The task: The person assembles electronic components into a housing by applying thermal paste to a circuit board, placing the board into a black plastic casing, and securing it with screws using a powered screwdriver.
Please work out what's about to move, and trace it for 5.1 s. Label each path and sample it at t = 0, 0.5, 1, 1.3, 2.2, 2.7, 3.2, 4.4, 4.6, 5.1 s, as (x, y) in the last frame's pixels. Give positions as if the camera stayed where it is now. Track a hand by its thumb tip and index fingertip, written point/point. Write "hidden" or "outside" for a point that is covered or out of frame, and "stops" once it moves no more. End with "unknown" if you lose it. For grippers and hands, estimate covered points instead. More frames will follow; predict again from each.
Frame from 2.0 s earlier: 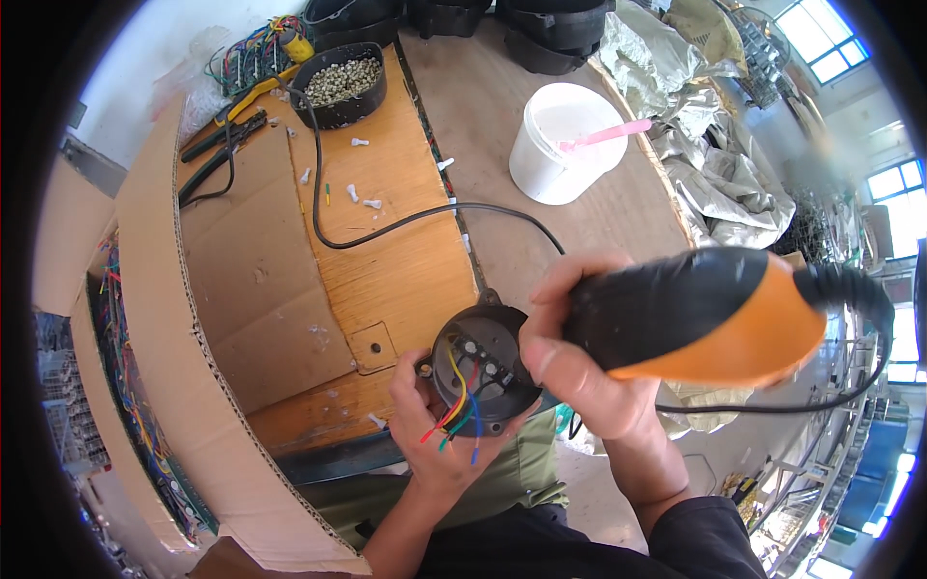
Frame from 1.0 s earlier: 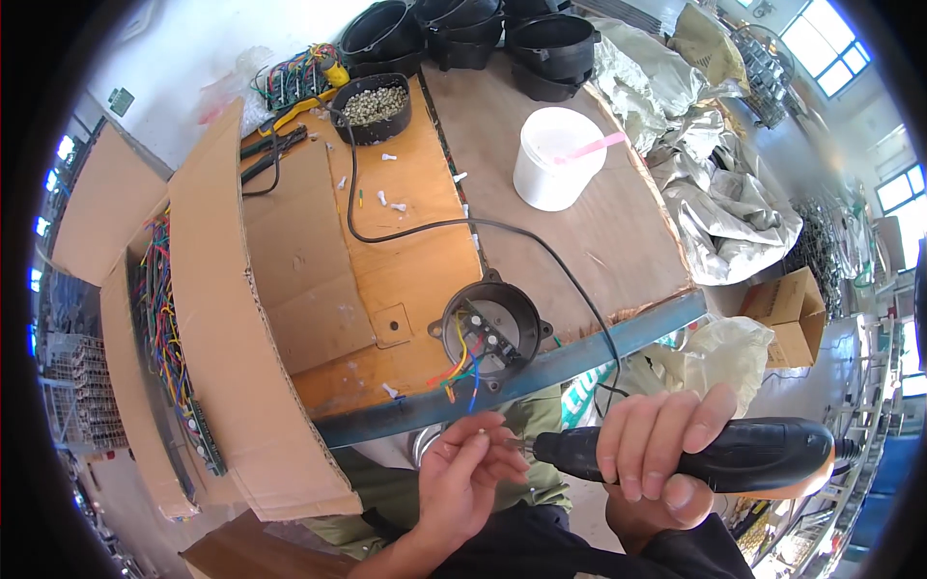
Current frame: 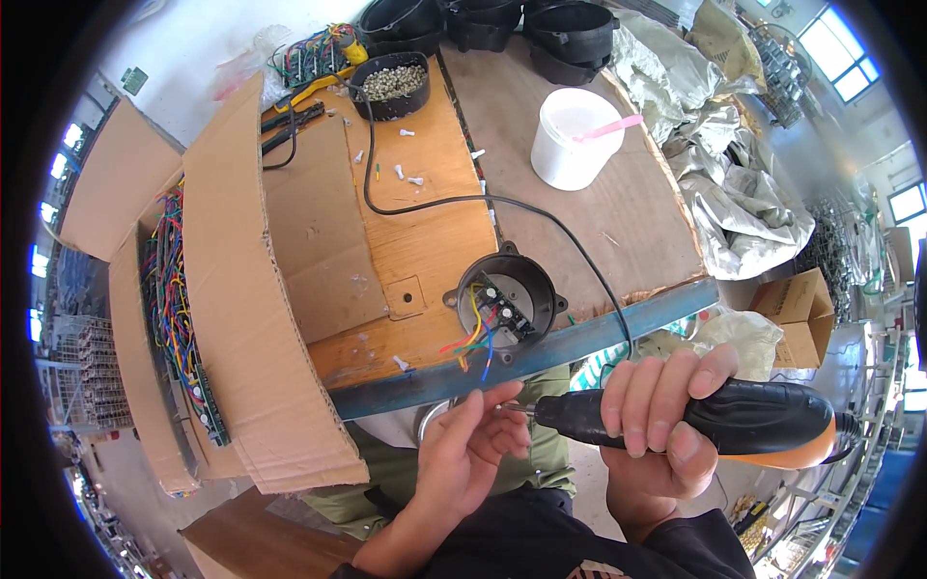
black and orange electric screwdriver: (698, 420) (700, 438) (742, 366) (682, 343) (644, 323) (628, 287) (668, 408) (670, 246) (669, 233) (634, 237)
round black housing with wired board: (505, 301) (505, 301) (505, 301) (505, 301) (499, 311) (493, 312) (505, 399) hidden hidden hidden
left hand: (476, 392)/(510, 389) (487, 410)/(504, 414) (519, 430)/(499, 414) (523, 391)/(432, 327) (533, 349)/(456, 282) (533, 344)/(460, 282) (547, 419)/(470, 362) outside outside (250, 439)/(182, 378)
right hand: (690, 442)/(705, 377) (689, 467)/(707, 399) (755, 383)/(770, 312) (570, 344)/(603, 292) (512, 328)/(535, 290) (513, 303)/(530, 272) (539, 436)/(560, 353) unknown

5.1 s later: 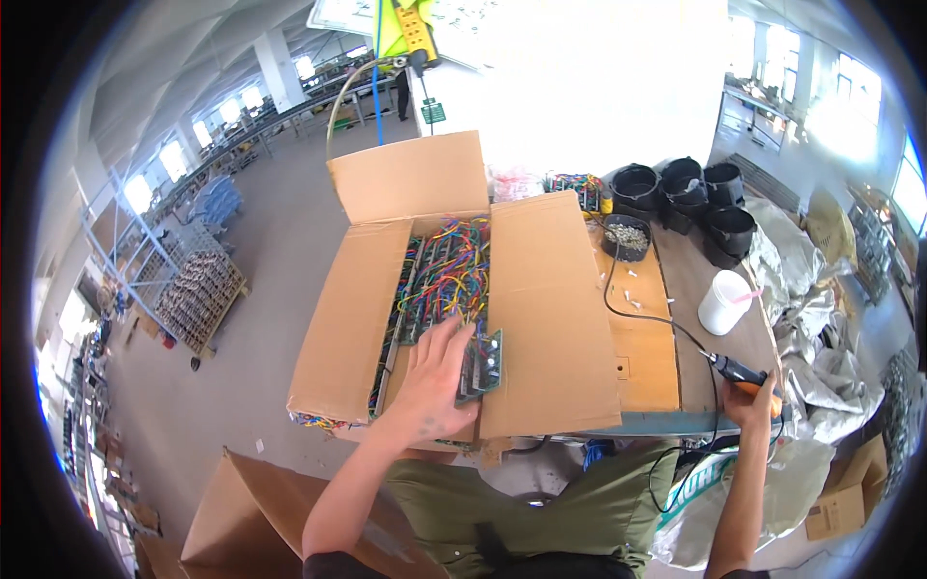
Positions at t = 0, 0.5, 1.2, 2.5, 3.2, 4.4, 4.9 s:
panel of green wired circuit boards: (481, 365) (487, 369) (438, 392) (467, 375) (462, 370) stops
small wired circuit board with metal plate: hidden hidden (477, 362) (593, 346) (703, 385) (688, 345) (690, 337)
pink paste brush: (747, 297) (747, 297) (747, 297) (747, 297) (747, 297) (758, 295) (727, 341)
left hand: (475, 405)/(469, 330) (464, 381)/(466, 362) (384, 402)/(399, 376) (479, 346)/(432, 320) (697, 437)/(661, 394) (648, 345)/(661, 343) (650, 341)/(662, 340)
right hand: (773, 369)/(746, 367) (705, 353)/(688, 352) (460, 358)/(484, 376) (604, 307)/(611, 330) (711, 352)/(709, 349) (775, 302)/(772, 305) (753, 339)/(749, 346)

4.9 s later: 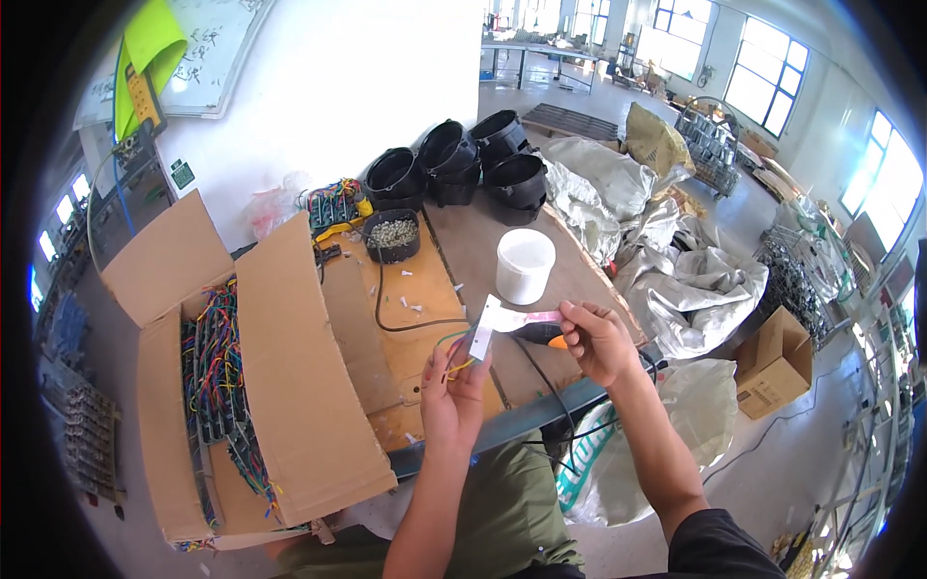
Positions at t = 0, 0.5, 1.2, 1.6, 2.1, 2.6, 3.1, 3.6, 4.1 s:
small wired circuit board with metal plate: (484, 329) (469, 349) (453, 359) (453, 367) (443, 374) (436, 373) (430, 381) stops
pink paste brush: (533, 317) (522, 332) (505, 369) (504, 372) (500, 380) (488, 394) (509, 357) (483, 405) (491, 369)
left hand: (435, 352)/(450, 344) (418, 378)/(436, 364) (406, 395)/(416, 375) (399, 399)/(410, 385) (395, 402)/(405, 381) (391, 405)/(403, 385) (387, 408)/(400, 393) (382, 406)/(394, 389) (390, 411)/(395, 386)
right hand: (569, 301)/(566, 310) (554, 326)/(548, 339) (545, 367)/(540, 360) (538, 370)/(531, 366) (535, 377)/(528, 375) (526, 389)/(519, 385) (551, 355)/(538, 356) (519, 380)/(520, 410) (527, 358)/(525, 389)

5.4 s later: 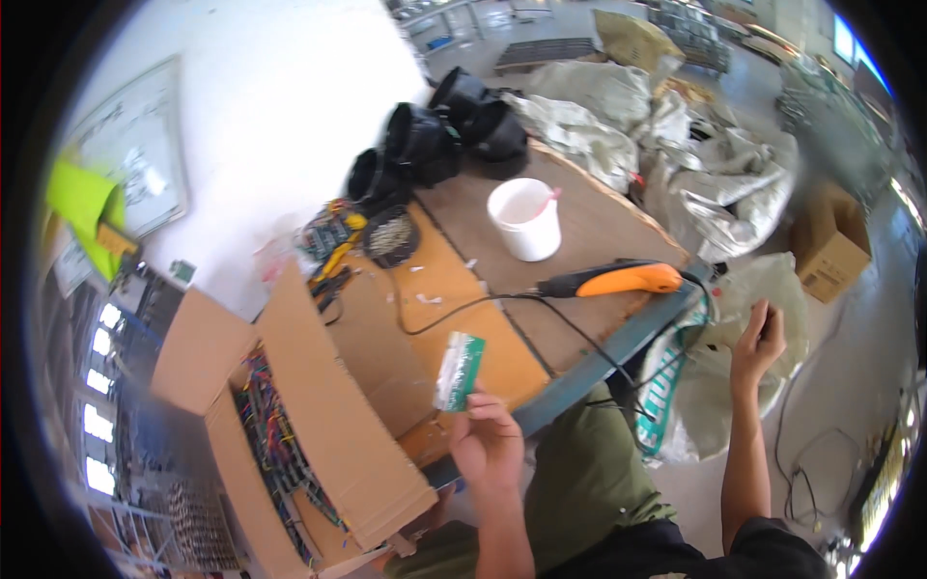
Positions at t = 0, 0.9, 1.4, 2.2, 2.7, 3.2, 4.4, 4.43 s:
round black housing: hidden hidden hidden hidden (725, 320) (481, 378) stops
small wired circuit board with metal plate: (459, 372) (459, 397) (430, 382) (464, 400) (541, 476) (501, 487) (538, 378) (523, 375)
left hand: (448, 406)/(453, 378) (432, 421)/(432, 399) (430, 414)/(433, 393) (425, 433)/(431, 417) (504, 518)/(494, 518) (502, 533)/(473, 528) (515, 421)/(427, 381) (516, 416)/(431, 374)
right hand: (751, 304)/(747, 308) (708, 413)/(717, 410) (731, 419)/(737, 420) (732, 402)/(734, 404) (756, 291)/(722, 288) (511, 360)/(501, 334) (562, 378)/(557, 372) (545, 364)/(540, 358)

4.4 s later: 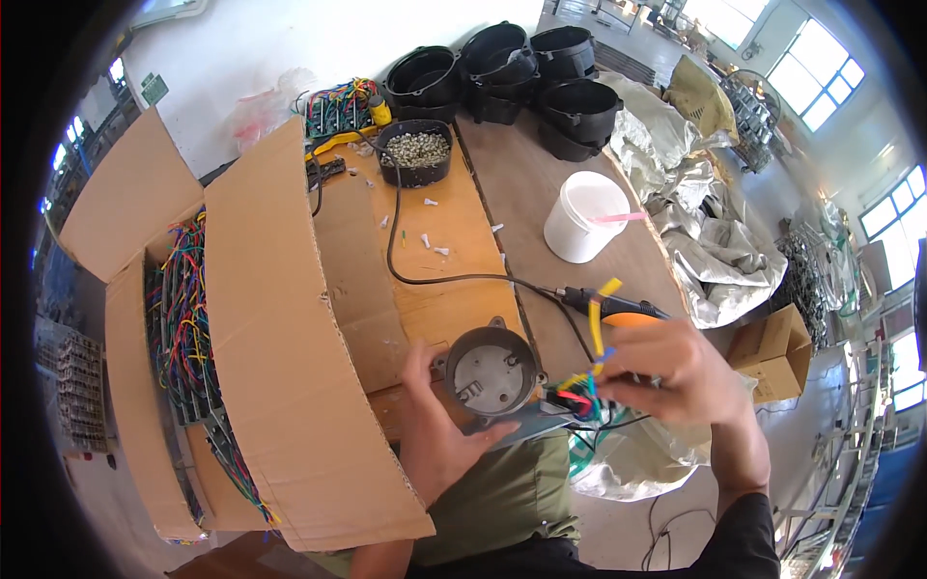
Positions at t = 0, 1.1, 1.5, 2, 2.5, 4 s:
small wired circuit board with metal plate: (574, 402) (469, 375) (475, 385) (476, 384) (501, 376) (501, 376)
left hand: (510, 426)/(431, 344) (520, 421)/(387, 371) (528, 428)/(424, 365) (531, 430)/(449, 370) (506, 456)/(437, 414) (485, 449)/(521, 448)
right hand: (602, 400)/(604, 393) (507, 373)/(508, 364) (512, 378)/(511, 374) (515, 383)/(515, 379) (447, 143)/(443, 142) (491, 345)/(494, 336)

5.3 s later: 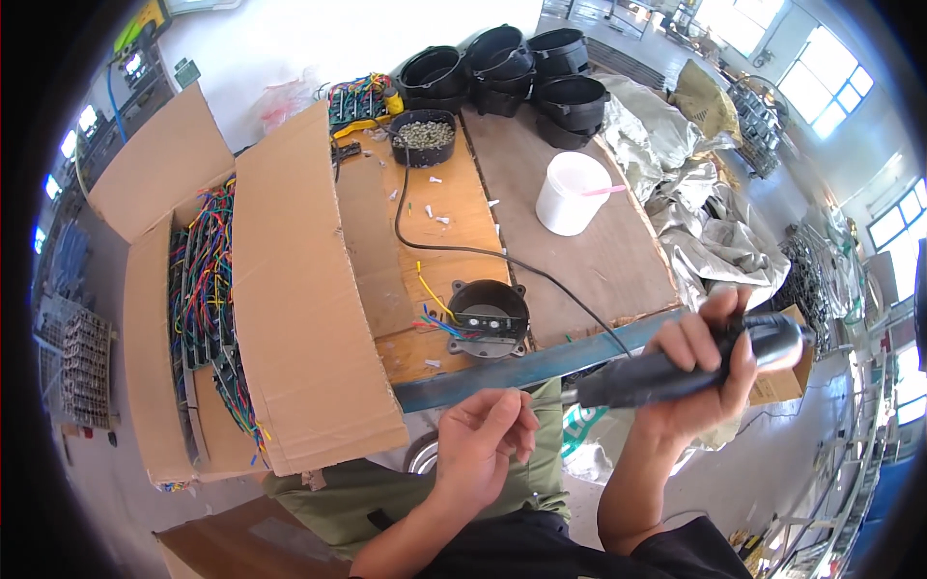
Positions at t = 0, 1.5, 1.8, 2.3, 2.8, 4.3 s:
black and orange electric screwdriver: (688, 365) (668, 321) (643, 258) (604, 250) (602, 258) (585, 255)
left hand: (506, 399)/(523, 400) (468, 367)/(443, 327) (471, 309)/(473, 291) (471, 319)/(473, 315) (466, 323)/(471, 317) (459, 327)/(447, 299)
right hand: (747, 343)/(743, 288) (754, 296)/(745, 274) (679, 248)/(669, 211) (547, 290)/(566, 246) (531, 292)/(552, 252) (495, 291)/(505, 265)

